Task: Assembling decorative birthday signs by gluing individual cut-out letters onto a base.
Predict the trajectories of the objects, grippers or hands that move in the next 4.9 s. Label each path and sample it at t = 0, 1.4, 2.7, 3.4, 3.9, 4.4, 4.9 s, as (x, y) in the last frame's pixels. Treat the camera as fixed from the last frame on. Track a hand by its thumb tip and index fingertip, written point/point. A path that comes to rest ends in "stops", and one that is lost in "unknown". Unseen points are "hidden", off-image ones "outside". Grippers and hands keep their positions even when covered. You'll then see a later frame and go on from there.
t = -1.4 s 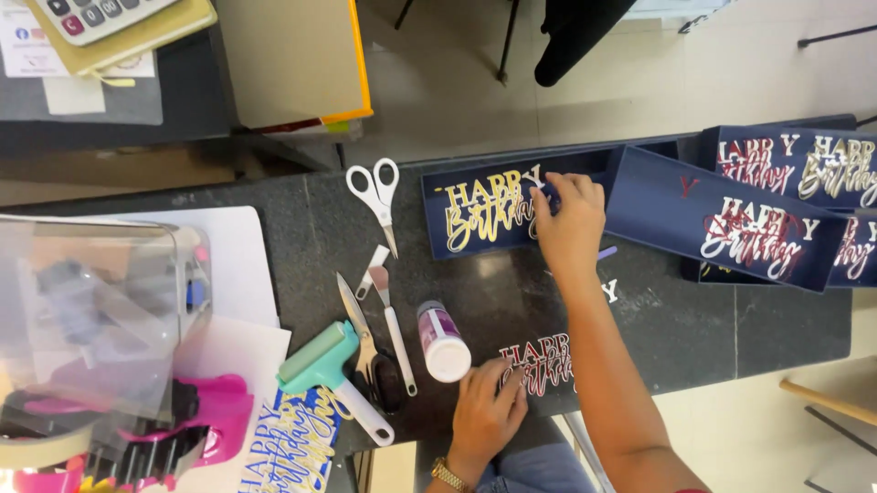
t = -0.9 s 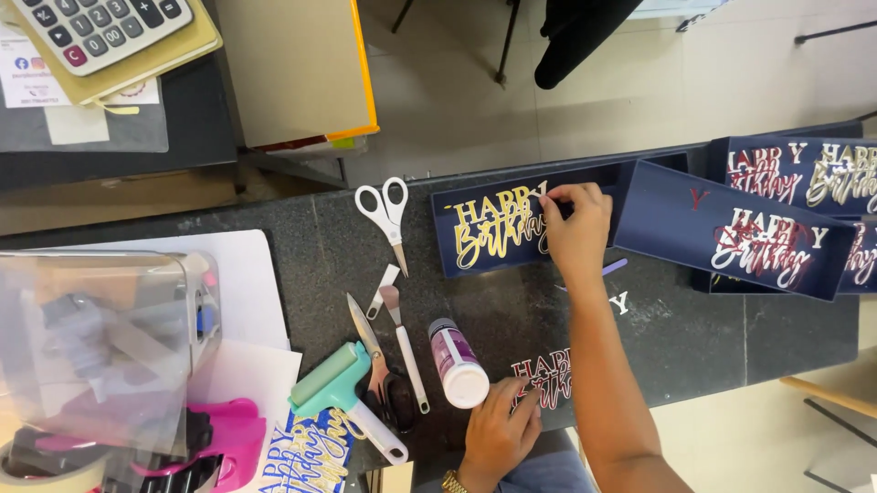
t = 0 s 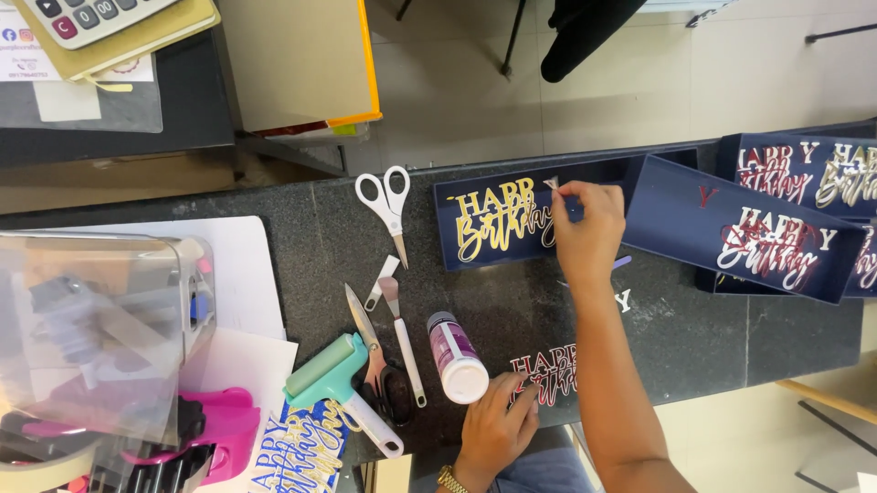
red foil letter Y with white back: (707, 196) (702, 191) (706, 203) (676, 356) (645, 439) outside (406, 419)
left hand: (530, 401)/(536, 386) (531, 395)/(530, 375) (573, 389)/(582, 366) (690, 379)/(685, 373) (661, 489)/(633, 452) outside (416, 435)/(410, 413)
right hand: (559, 196)/(559, 194) (708, 196)/(718, 193) (696, 200)/(705, 197) (692, 357)/(693, 354) (658, 431)/(664, 429) outside (484, 393)/(507, 338)

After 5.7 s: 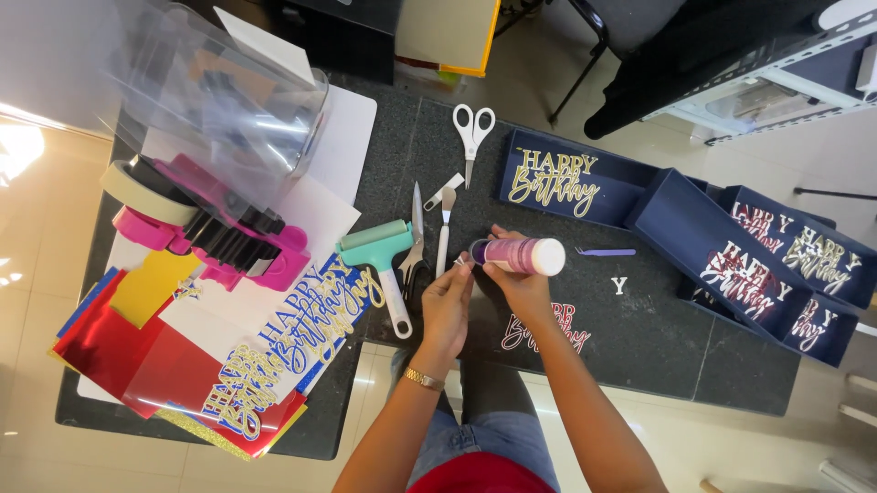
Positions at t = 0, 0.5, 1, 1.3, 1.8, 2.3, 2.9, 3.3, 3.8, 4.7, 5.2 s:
red foil letter Y with white back: (460, 262) (480, 274) (610, 412) (626, 437) (632, 447) (631, 439) (637, 446) (642, 441) (637, 431) (630, 436) (560, 395)
purple glue bottle: (521, 255) (612, 281) (820, 469) outside outside outside outside outside outside outside (868, 471)
left hand: (467, 267)/(471, 259) (488, 281)/(491, 276) (617, 430)/(620, 421) (635, 463)/(632, 450) (639, 469)/(643, 457) (640, 460)/(643, 453) (644, 468)/(646, 456) (650, 464)/(651, 450) (644, 452)/(645, 445) (638, 453)/(646, 444) (576, 412)/(581, 404)
right hand: (481, 263)/(500, 238) (590, 276)/(601, 265) outside/(743, 401) outside/(768, 432) outside/(777, 439) outside/(766, 450) outside/(773, 448) outside/(780, 460) outside/(785, 462) outside/(767, 469) outside/(855, 420)

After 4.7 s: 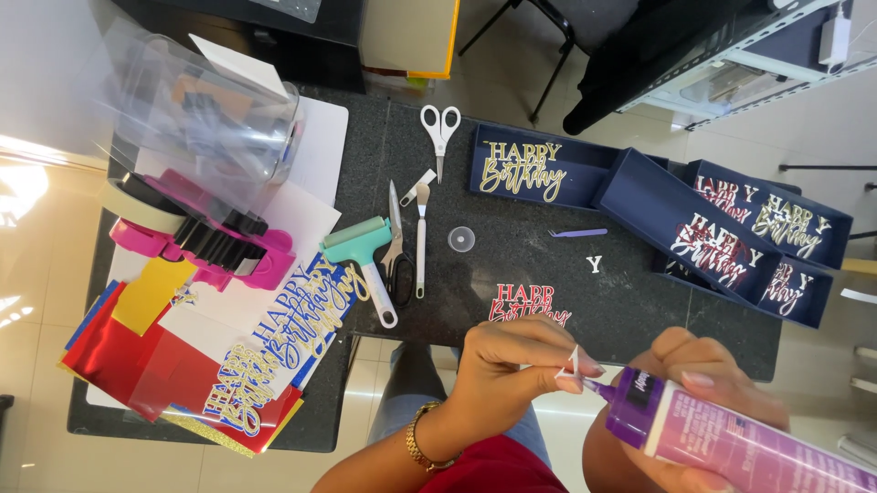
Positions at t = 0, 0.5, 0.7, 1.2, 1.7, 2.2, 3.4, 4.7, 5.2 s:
red foil letter Y with white back: (571, 367) (512, 341) (425, 320) (380, 324) (421, 311) (567, 339) (722, 355) (721, 374) (716, 377)
purple glue bottle: (740, 442) (779, 375) (628, 240) (493, 229) (471, 244) stops
left hand: (578, 380)/(586, 373) (526, 353)/(531, 347) (439, 326)/(443, 326) (390, 329)/(394, 328) (430, 318)/(432, 315) (578, 343)/(583, 335) (741, 375)/(756, 340) (733, 382)/(750, 353) (728, 385)/(747, 359)
right hand: (720, 487)/(687, 380) (789, 402)/(777, 339) (597, 240)/(626, 231) (467, 232)/(478, 234) (442, 257)/(471, 226) (581, 356)/(572, 354) (720, 360)/(717, 369) (718, 375)/(706, 398) (716, 377)/(700, 402)

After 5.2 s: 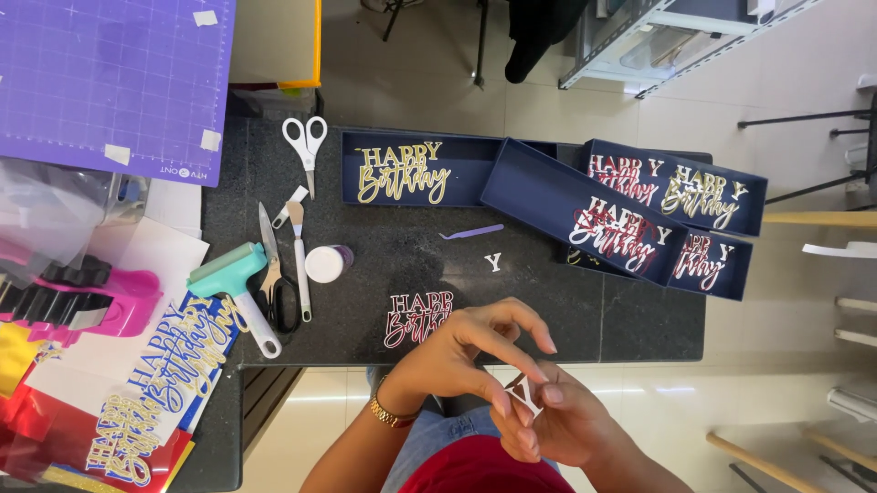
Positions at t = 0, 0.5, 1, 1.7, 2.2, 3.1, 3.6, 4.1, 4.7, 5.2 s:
red foil letter Y with white back: (523, 396) (524, 391) (522, 397) (513, 399) (507, 391) (493, 255) stops
left hand: (511, 410)/(541, 376) (506, 402)/(544, 374) (502, 409)/(538, 376) (496, 411)/(527, 379) (488, 412)/(526, 360) (477, 270)/(482, 255) (482, 265)/(486, 252) (481, 264)/(491, 249) (480, 269)/(493, 248) (479, 264)/(484, 244)
right hand: (539, 390)/(523, 420) (539, 396)/(526, 418) (538, 401)/(524, 418) (529, 404)/(496, 410) (527, 394)/(516, 391) (497, 266)/(497, 265) stops

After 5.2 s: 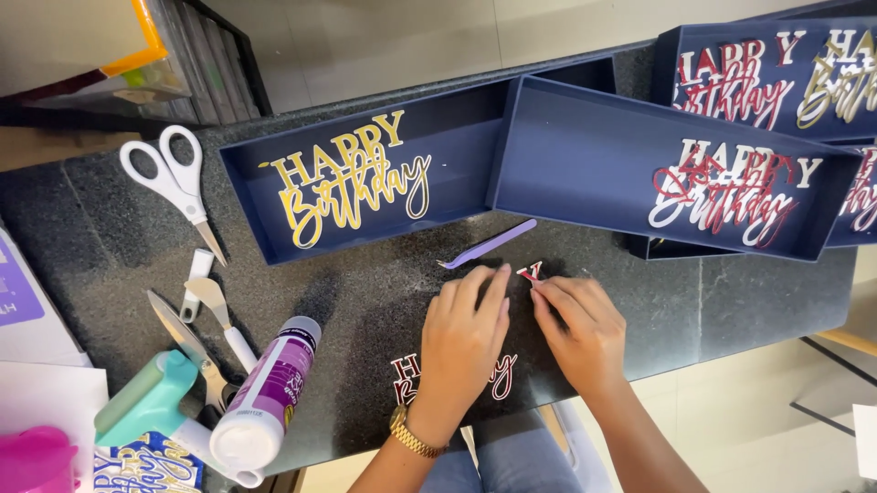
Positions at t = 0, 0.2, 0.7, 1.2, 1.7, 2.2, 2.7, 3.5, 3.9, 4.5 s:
red foil letter Y with white back: (529, 275) (533, 274) (535, 286) (580, 391) (586, 415) (618, 355) (607, 356) (586, 344) (598, 341) (589, 334)
white letter Y: (533, 271) (533, 271) (535, 278) (578, 381) (584, 405) (609, 327) (604, 325) (582, 309) (595, 310) (596, 307)
left hand: (504, 299)/(507, 268) (511, 295)/(526, 269) (514, 305)/(528, 277) (558, 406)/(573, 379) (582, 446)/(587, 407) (608, 371)/(615, 360) (593, 366)/(596, 365) (572, 348)/(577, 350) (585, 353)/(587, 335) (596, 354)/(599, 343)
right hand: (537, 289)/(537, 289) (536, 288)/(534, 287) (548, 305)/(548, 303) (582, 408)/(568, 397) (585, 418)/(585, 409) (620, 361)/(628, 358) (622, 360)/(620, 357) (586, 362)/(579, 357) (594, 354)/(595, 354) (598, 358)/(590, 366)

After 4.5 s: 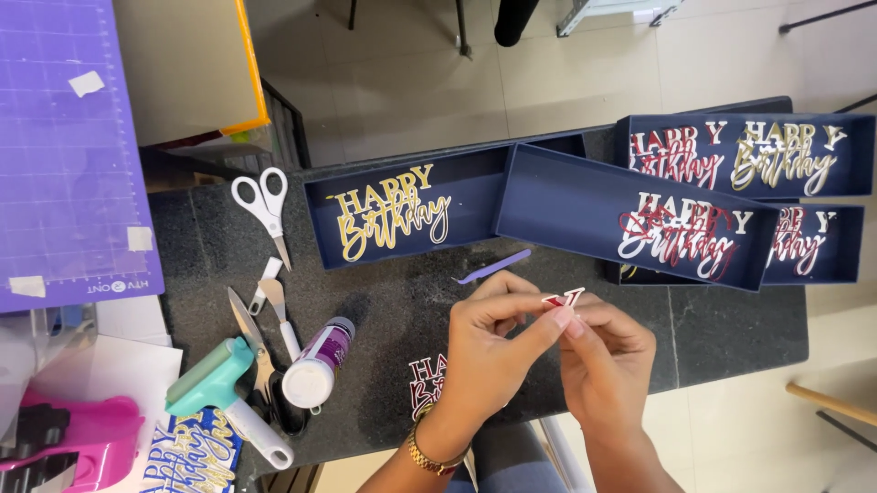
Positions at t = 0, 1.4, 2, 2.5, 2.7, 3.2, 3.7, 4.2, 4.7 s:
red foil letter Y with white back: (559, 301) outside hidden hidden hidden hidden outside outside outside
white letter Y: (570, 297) outside hidden hidden hidden hidden outside outside outside
left hand: (562, 313)/(565, 305) outside outside outside outside outside outside outside unknown
right hand: (566, 322)/(560, 325) outside outside outside outside outside outside outside outside

